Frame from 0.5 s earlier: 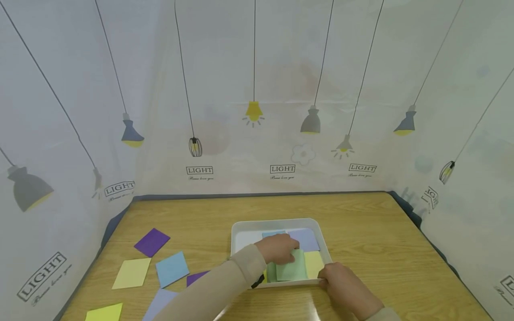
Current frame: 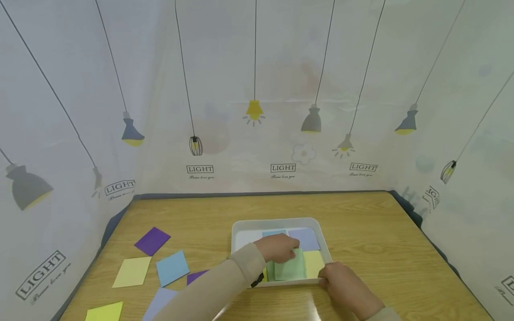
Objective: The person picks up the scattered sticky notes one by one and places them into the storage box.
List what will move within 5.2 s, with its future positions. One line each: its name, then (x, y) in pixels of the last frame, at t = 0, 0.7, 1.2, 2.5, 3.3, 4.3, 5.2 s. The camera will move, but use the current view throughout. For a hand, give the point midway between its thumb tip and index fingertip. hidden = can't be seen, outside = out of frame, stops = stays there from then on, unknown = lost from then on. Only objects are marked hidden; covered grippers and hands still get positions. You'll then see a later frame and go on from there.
left hand: (295, 250) (293, 248) (288, 247) (285, 253) (286, 255) (280, 246) (253, 230)

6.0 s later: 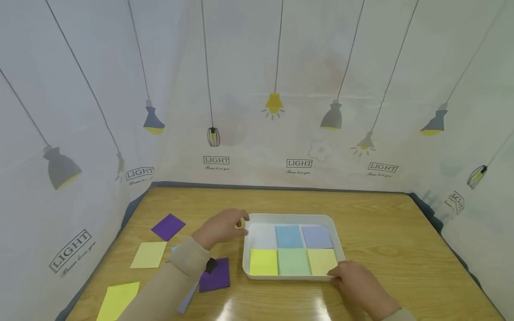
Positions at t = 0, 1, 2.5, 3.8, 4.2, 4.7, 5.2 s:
dark purple sticky note pad: (214, 275) (214, 275) (221, 271) (255, 242) (261, 238) (265, 236) (268, 235)
left hand: (249, 225) (227, 259) (230, 248) (262, 225) (269, 222) (272, 220) (275, 220)

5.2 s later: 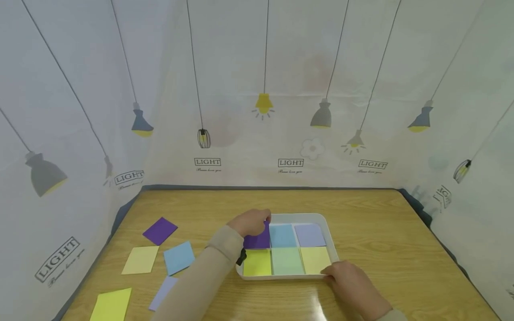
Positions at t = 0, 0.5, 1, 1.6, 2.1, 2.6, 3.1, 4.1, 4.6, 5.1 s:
left hand: (267, 220) (266, 222) (266, 222) (266, 222) (266, 220) (266, 220) (264, 220) (258, 221) (255, 223) (249, 225)

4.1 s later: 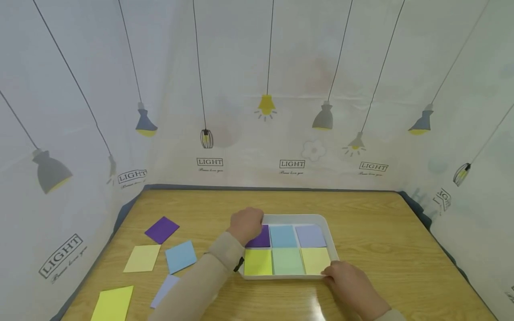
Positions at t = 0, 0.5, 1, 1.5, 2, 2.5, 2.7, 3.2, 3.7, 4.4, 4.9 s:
left hand: (260, 221) (256, 223) (251, 225) (241, 223) (230, 225) (216, 225) (209, 224) (195, 220) (185, 217) (179, 219) (177, 220)

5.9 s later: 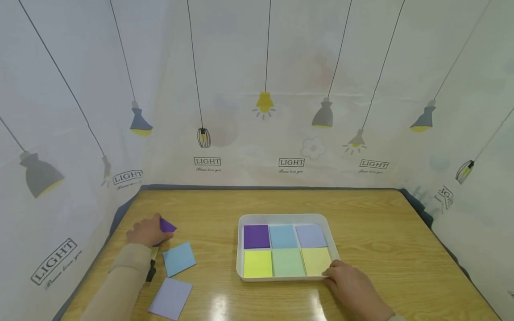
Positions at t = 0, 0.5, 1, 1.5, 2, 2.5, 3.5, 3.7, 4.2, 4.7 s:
dark purple sticky note pad: (160, 230) (160, 230) (161, 230) (162, 229) (167, 229) (170, 226) (191, 221) (195, 221) (207, 222) (216, 222)
left hand: (172, 223) (174, 223) (174, 220) (171, 217) (167, 215) (172, 214) (195, 208) (199, 209) (211, 209) (220, 209)

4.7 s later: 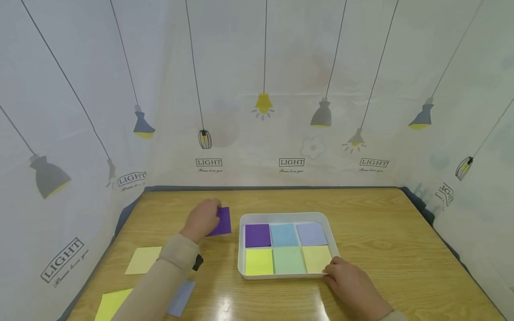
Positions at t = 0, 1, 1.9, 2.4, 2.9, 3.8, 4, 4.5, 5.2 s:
dark purple sticky note pad: (217, 221) (238, 221) (255, 224) (258, 230) stops
left hand: (222, 209) (241, 208) (257, 210) (260, 217) (262, 218) (263, 216) (263, 216) (261, 217) (255, 216)

